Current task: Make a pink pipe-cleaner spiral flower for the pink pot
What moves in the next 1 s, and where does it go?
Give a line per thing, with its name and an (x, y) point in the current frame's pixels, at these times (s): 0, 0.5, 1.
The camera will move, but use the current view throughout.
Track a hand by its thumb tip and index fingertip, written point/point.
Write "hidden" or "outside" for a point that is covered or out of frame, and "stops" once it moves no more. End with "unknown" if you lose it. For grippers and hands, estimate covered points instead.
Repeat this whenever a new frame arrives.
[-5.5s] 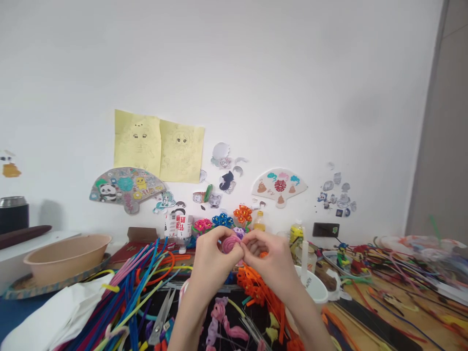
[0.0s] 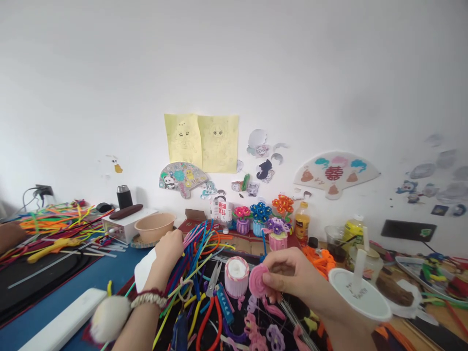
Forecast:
straight pink pipe cleaner: hidden (191, 232) (192, 209)
left hand: (187, 242)/(182, 242) (191, 236)/(187, 235) (194, 184)/(192, 185)
right hand: (259, 281)/(261, 285) (260, 281)/(261, 282) (253, 270)/(258, 280)

